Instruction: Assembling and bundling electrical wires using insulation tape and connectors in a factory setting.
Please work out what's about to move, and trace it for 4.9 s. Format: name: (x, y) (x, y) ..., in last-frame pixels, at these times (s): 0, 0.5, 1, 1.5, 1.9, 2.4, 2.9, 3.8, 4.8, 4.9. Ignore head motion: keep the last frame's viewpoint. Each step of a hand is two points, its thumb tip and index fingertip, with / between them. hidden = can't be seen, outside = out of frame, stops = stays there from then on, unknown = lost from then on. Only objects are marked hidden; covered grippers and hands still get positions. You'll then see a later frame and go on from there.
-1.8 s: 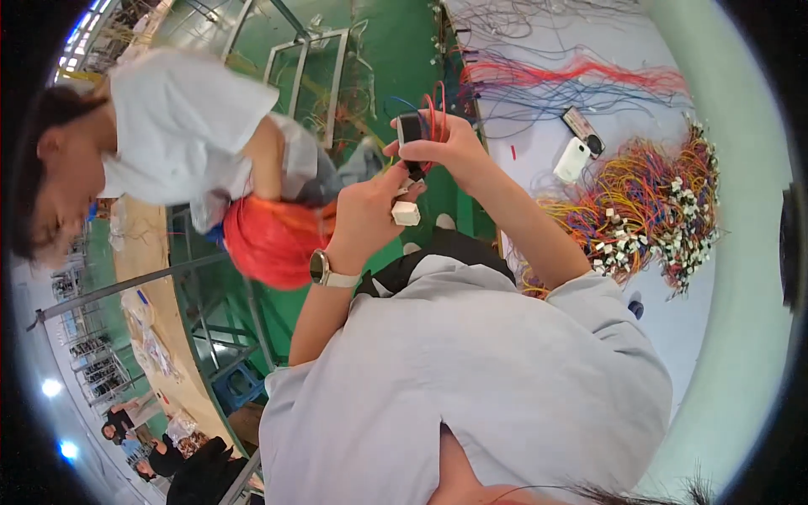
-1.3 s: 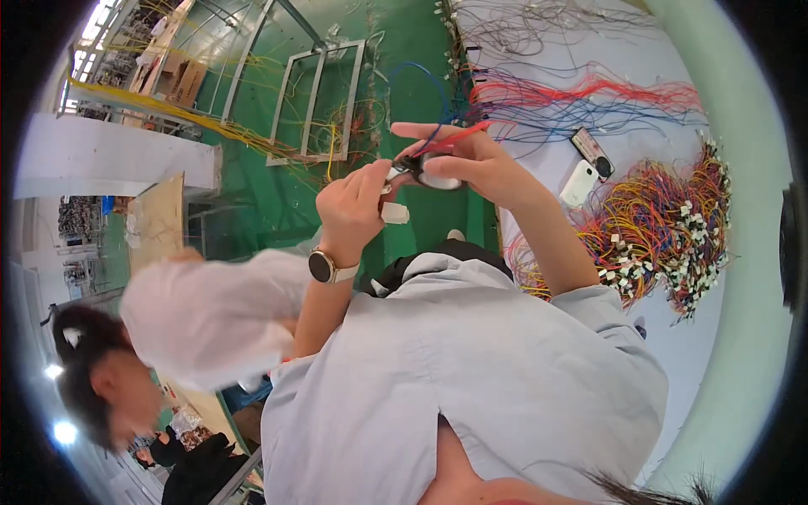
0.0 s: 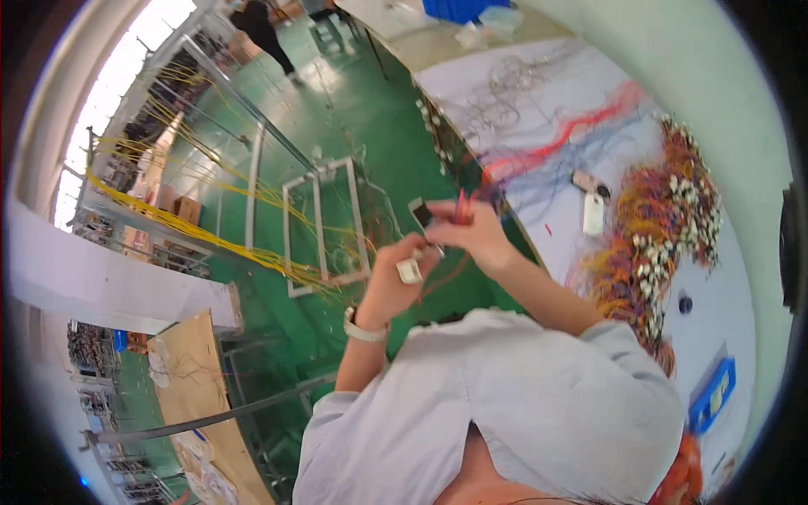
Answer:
black insulation tape roll: (423, 215) (444, 257) (402, 240) (449, 278) (471, 269) (445, 260) (460, 254) (427, 240) (432, 235) (439, 232)
multicolored wire harness with white connectors: (427, 245) (416, 249) (409, 269) (425, 268) (438, 266) (446, 283) (437, 286) (426, 288) (443, 281) (442, 281)
left hand: (436, 253)/(433, 253) (403, 245)/(410, 255) (403, 262)/(406, 277) (422, 281)/(412, 263) (434, 275)/(433, 259) (443, 274)/(446, 280) (426, 281)/(430, 284) (412, 286)/(411, 295) (447, 276)/(444, 285) (446, 275)/(443, 284)
right hand: (434, 232)/(426, 213) (434, 252)/(420, 236) (441, 242)/(409, 234) (442, 282)/(418, 249) (465, 287)/(441, 244) (475, 250)/(446, 238) (456, 273)/(431, 233) (443, 264)/(425, 249) (457, 253)/(439, 245) (458, 252)/(437, 253)

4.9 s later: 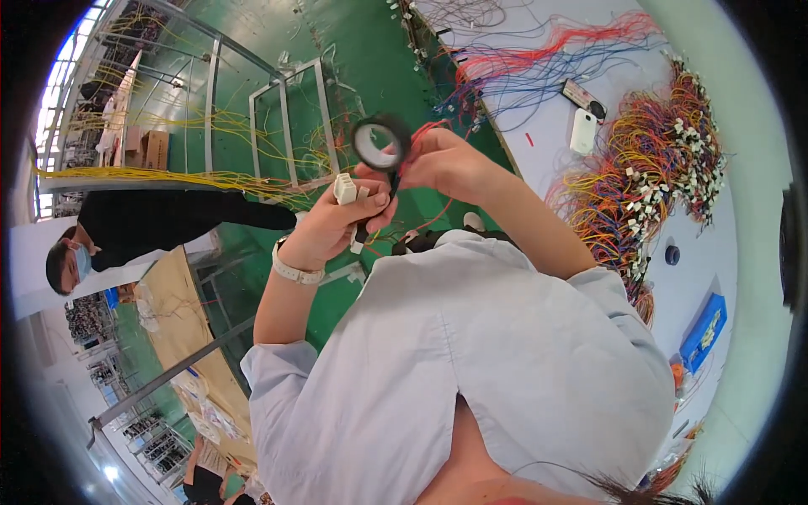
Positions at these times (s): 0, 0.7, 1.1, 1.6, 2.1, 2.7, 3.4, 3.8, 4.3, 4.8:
black insulation tape roll: (380, 141) (393, 142) (414, 175) (429, 141) (462, 157) (483, 155) (482, 172) (460, 165) hidden hidden
multicolored wire harness with white connectors: (383, 202) (383, 215) (373, 206) (405, 193) (415, 178) (440, 165) (433, 178) (424, 174) (475, 272) (439, 255)
left hand: (384, 196)/(382, 206) (385, 212)/(375, 232) (378, 191)/(385, 206) (413, 177)/(423, 203) (425, 153)/(441, 177) (459, 135)/(466, 160) (444, 155)/(449, 178) (435, 159)/(433, 179) (464, 285)/(454, 294) (440, 253)/(443, 271)
right hand: (402, 166)/(379, 167) (402, 164)/(373, 155) (423, 189)/(394, 162) (440, 161)/(423, 121) (471, 167)/(443, 140) (490, 159)/(464, 141) (525, 149)/(490, 145) (461, 165)/(447, 143) (498, 289)/(495, 279) (538, 124)/(548, 110)

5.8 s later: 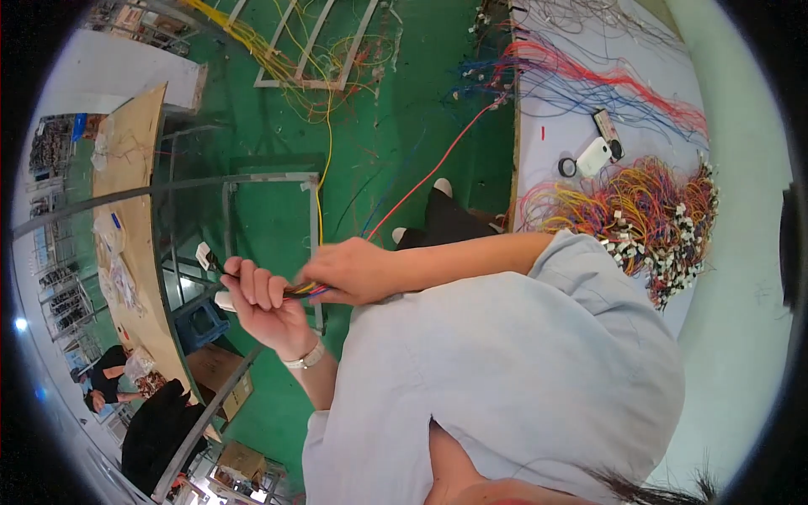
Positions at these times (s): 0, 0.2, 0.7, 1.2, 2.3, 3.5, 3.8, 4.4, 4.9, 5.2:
multicolored wire harness with white connectors: (288, 292) (288, 312) (326, 396) (345, 239) (267, 211) (321, 172) (317, 171) (324, 137) (350, 126) (367, 132)
left hand: (222, 278)/(227, 276) (235, 312)/(268, 326) (281, 404)/(306, 410) (317, 395)/(325, 385) (256, 183)/(269, 173) (295, 124)/(304, 124) (293, 129)/(312, 119) (301, 92)/(314, 102) (336, 92)/(356, 79) (367, 112)/(386, 106)
right hand: (316, 299)/(307, 264) (313, 323)/(316, 306) (306, 127)/(327, 125) outside (278, 146)/(288, 158) (425, 243)/(429, 247) (424, 244)/(431, 244) (398, 119)/(400, 115) (368, 40)/(375, 41) (382, 126)/(391, 128)

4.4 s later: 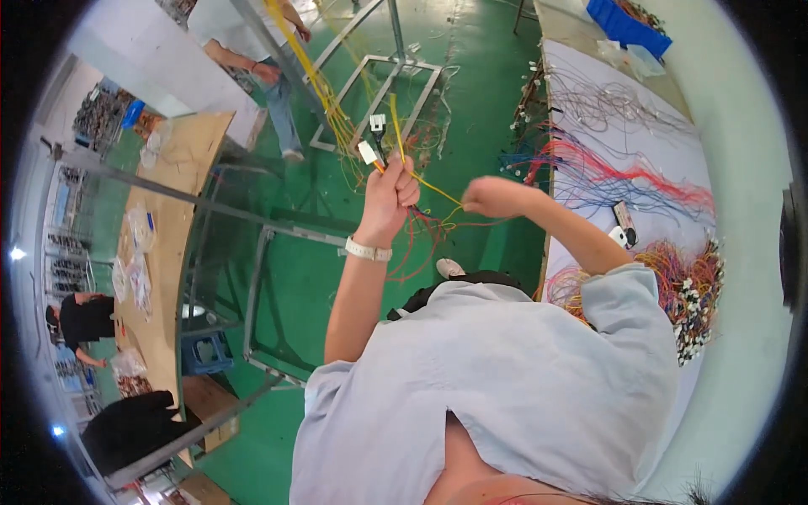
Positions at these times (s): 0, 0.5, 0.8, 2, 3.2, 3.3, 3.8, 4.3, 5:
black insulation tape roll: (590, 253) (590, 253) (590, 253) (590, 253) (354, 269) (352, 271) (354, 264) (340, 273) (349, 262)
multicolored wire harness with white connectors: (404, 199) (427, 196) (438, 204) (402, 255) (371, 296) (370, 296) (369, 298) (360, 300) (366, 293)
left hand: (398, 157)/(408, 167) (417, 165)/(434, 158) (439, 187)/(453, 186) (401, 228)/(410, 235) (363, 279)/(380, 286) (362, 279)/(378, 285) (361, 279)/(380, 285) (355, 279)/(373, 286) (355, 273)/(373, 281)
right hand: (463, 198)/(463, 195) (453, 127)/(456, 129) (452, 200)/(458, 204) (542, 229)/(546, 231) (397, 264)/(368, 266) (396, 262)/(360, 268) (366, 244)/(351, 270) (372, 266)/(357, 267) (357, 234)/(349, 245)

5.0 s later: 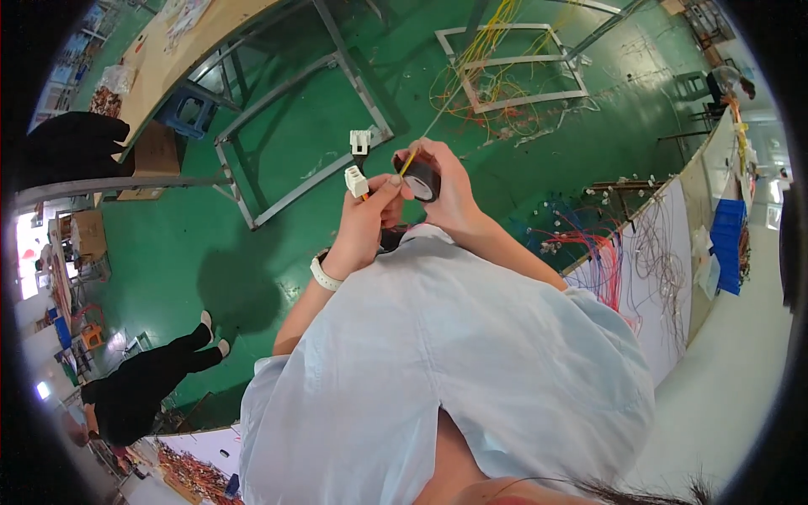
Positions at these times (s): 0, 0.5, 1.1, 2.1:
black insulation tape roll: (418, 178) (408, 177) (345, 138) (358, 195)
multicolored wire harness with white connectors: (384, 202) (372, 190) (349, 189) (332, 200)
left hand: (394, 178)/(401, 199) (385, 174)/(394, 191) (352, 162)/(369, 174) (337, 173)/(347, 183)
right hand: (429, 148)/(410, 148) (414, 158)/(410, 142) (415, 185)/(403, 157) (370, 210)/(360, 146)

